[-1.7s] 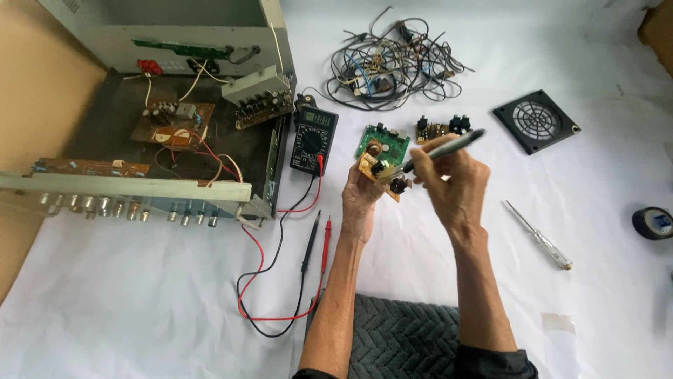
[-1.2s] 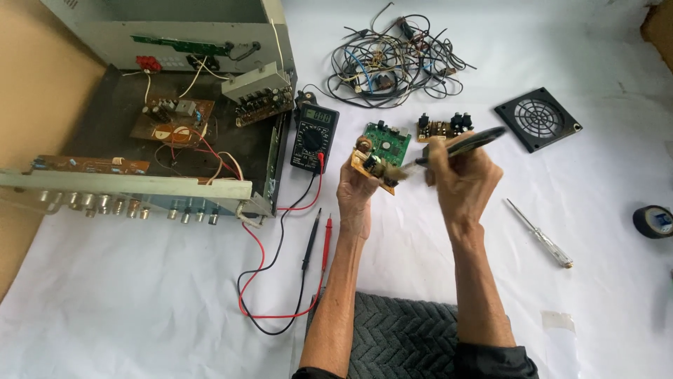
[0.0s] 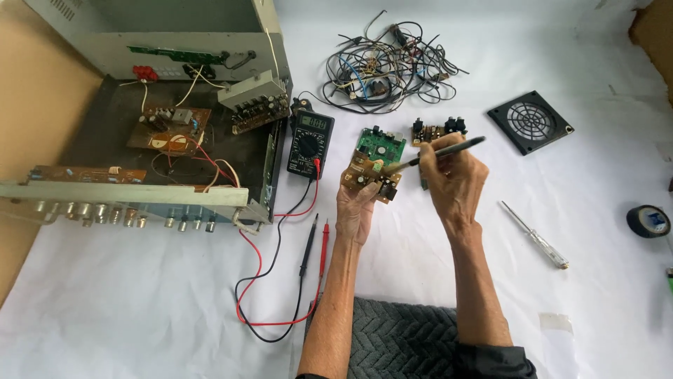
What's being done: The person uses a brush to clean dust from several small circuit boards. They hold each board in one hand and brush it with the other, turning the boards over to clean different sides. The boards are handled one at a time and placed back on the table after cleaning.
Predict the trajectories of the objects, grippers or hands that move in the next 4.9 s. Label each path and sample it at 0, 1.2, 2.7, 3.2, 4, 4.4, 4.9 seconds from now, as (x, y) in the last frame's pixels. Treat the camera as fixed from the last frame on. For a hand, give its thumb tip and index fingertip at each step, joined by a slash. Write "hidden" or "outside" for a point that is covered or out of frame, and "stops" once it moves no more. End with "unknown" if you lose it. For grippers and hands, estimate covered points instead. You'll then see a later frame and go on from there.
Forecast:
small brown circuit board with green underside: (371, 178) (374, 180) (367, 187) (370, 188) (370, 189) (382, 194) (384, 193)
paintbrush with grey and black handle: (434, 155) (411, 167) (438, 153) (436, 152) (442, 151) (460, 149) (442, 157)
left hand: (377, 183)/(361, 162) (390, 187)/(373, 165) (359, 179)/(370, 160) (355, 178)/(372, 166) (354, 180)/(379, 169) (377, 182)/(379, 168) (383, 181)/(373, 170)
right hand: (424, 145)/(427, 154) (398, 167)/(400, 159) (426, 144)/(427, 147) (424, 143)/(422, 147) (430, 141)/(430, 147) (447, 140)/(446, 146) (423, 152)/(428, 157)

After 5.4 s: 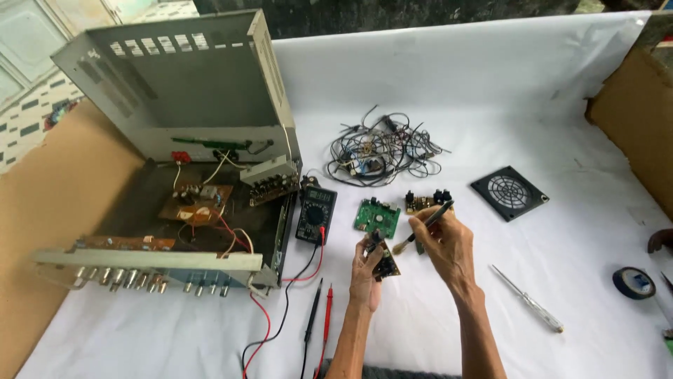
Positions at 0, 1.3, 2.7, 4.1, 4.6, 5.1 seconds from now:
small brown circuit board with green underside: (382, 258) (379, 247) (388, 253) (366, 239) (363, 241) (370, 243)
paintbrush with grey and black handle: (423, 226) (411, 233) (408, 227) (415, 226) (419, 223) (422, 220)
left hand: (381, 246)/(375, 237) (380, 248)/(369, 235) (391, 252)/(379, 236) (369, 242)/(354, 232) (365, 243)/(351, 233) (372, 240)/(359, 226)
right hand: (411, 223)/(413, 223) (399, 233)/(399, 227) (398, 227)/(398, 226) (404, 229)/(403, 226) (406, 224)/(407, 222) (411, 217)/(413, 215)

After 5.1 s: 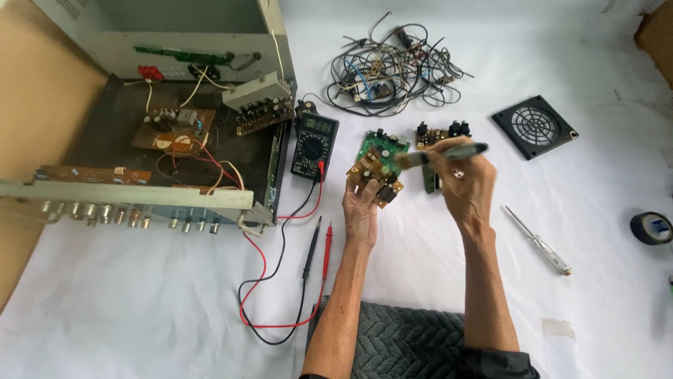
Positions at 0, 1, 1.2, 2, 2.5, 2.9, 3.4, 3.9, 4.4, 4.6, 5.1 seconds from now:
small brown circuit board with green underside: (374, 179) (392, 180) (394, 179) (395, 184) (397, 189) (393, 188) (394, 190) (391, 191) (389, 193) stops
paintbrush with grey and black handle: (441, 155) (447, 154) (443, 155) (437, 160) (427, 163) (423, 164) stops
left hand: (377, 176)/(362, 160) (410, 199)/(387, 168) (408, 196)/(388, 170) (388, 184)/(375, 169) (388, 184)/(377, 169) (389, 182)/(378, 169) (387, 186)/(376, 172) (381, 185)/(370, 171) (378, 184)/(370, 170) stops
right hand: (427, 151)/(430, 149) (437, 148)/(443, 149) (430, 150)/(435, 151) (426, 158)/(426, 157) (421, 161)/(422, 158) (412, 165)/(414, 160) (411, 169)/(414, 174) (414, 167)/(415, 171) (411, 167)/(414, 170) (412, 168)/(413, 170) (415, 165)/(419, 166)

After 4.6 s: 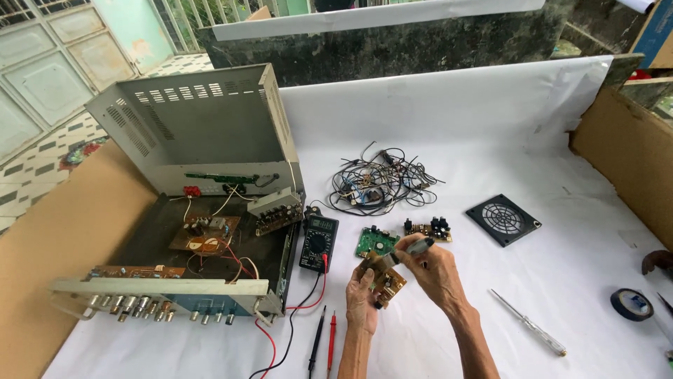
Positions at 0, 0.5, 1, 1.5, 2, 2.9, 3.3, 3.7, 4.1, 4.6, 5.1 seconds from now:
small brown circuit board with green underside: (383, 277) (382, 281) (380, 280) (384, 284) (382, 281) (388, 281) (379, 271) (381, 273) (378, 273) (394, 273) (397, 278)
paintbrush with grey and black handle: (402, 254) (404, 254) (403, 253) (400, 254) (405, 250) (415, 247) (421, 243) (419, 250) (418, 245) (412, 247) (410, 246)
left hand: (371, 271)/(371, 259) (372, 271)/(367, 261) (369, 271)/(368, 260) (372, 271)/(374, 264) (368, 271)/(370, 263) (386, 273)/(373, 263) (396, 275)/(380, 258) (395, 277)/(381, 262) (392, 271)/(379, 257) (400, 281)/(395, 265) (400, 286)/(398, 266)
right hand: (396, 255)/(397, 256) (399, 253)/(402, 254) (398, 252)/(401, 254) (396, 248)/(399, 252) (401, 248)/(402, 249) (406, 244)/(408, 243) (412, 244)/(412, 243) (407, 251)/(408, 249) (408, 245)/(409, 245) (400, 247)/(401, 244) (396, 245)/(396, 244)

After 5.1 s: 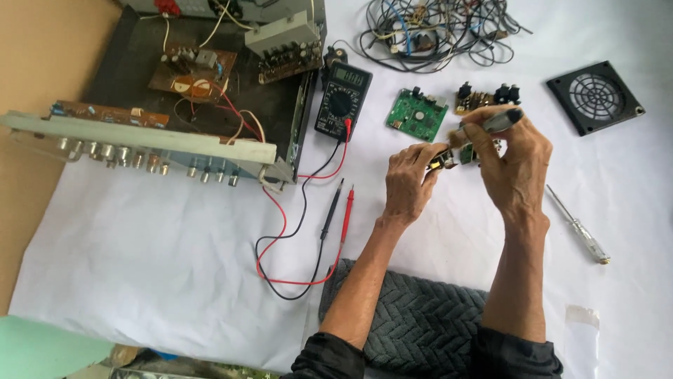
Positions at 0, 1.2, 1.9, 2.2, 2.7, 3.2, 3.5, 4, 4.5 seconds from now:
small brown circuit board with green underside: (439, 161) (419, 151) (420, 146) (420, 149) (442, 148) (444, 151) (445, 149) (433, 148) (428, 150)
paintbrush with grey and black handle: (485, 126) (498, 122) (464, 127) (461, 128) (489, 121) (488, 122) (488, 120) (478, 120) (473, 121)
left hand: (438, 170)/(445, 147) (436, 158)/(422, 134) (423, 147)/(402, 126) (409, 147)/(398, 126) (405, 145)/(417, 130) (414, 147)/(417, 133) (417, 147)/(418, 132) (403, 144)/(406, 133) (397, 143)/(404, 134)
right hand: (463, 123)/(464, 121) (484, 117)/(485, 114) (443, 140)/(447, 131) (446, 144)/(448, 144) (467, 134)/(465, 133) (466, 135)/(465, 134) (467, 134)/(467, 134) (460, 133)/(460, 132) (456, 135)/(456, 135)

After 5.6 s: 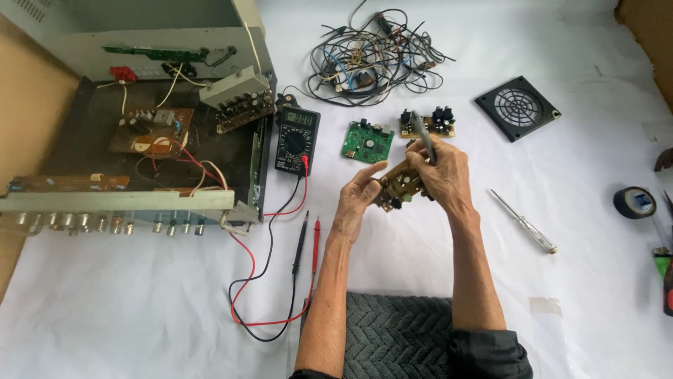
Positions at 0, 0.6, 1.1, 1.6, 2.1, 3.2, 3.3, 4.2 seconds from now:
small brown circuit board with green underside: (400, 184) (393, 184) (386, 178) (377, 173) (377, 171) (378, 174) (378, 174) (367, 164)
paintbrush with grey and black handle: (425, 139) (453, 150) (427, 155) (425, 161) (416, 163) (450, 153) (450, 151) (430, 149)
left hand: (380, 182)/(382, 163) (395, 191)/(389, 168) (392, 187)/(379, 163) (384, 182)/(369, 163) (389, 183)/(371, 166) (386, 186)/(371, 163) (386, 186)/(372, 164) (372, 175)/(354, 160)
right hand: (408, 157)/(408, 153) (431, 134)/(432, 152) (410, 142)/(411, 152) (396, 153)/(399, 162) (393, 150)/(399, 164) (440, 128)/(429, 145) (435, 128)/(427, 146) (405, 136)/(407, 146)

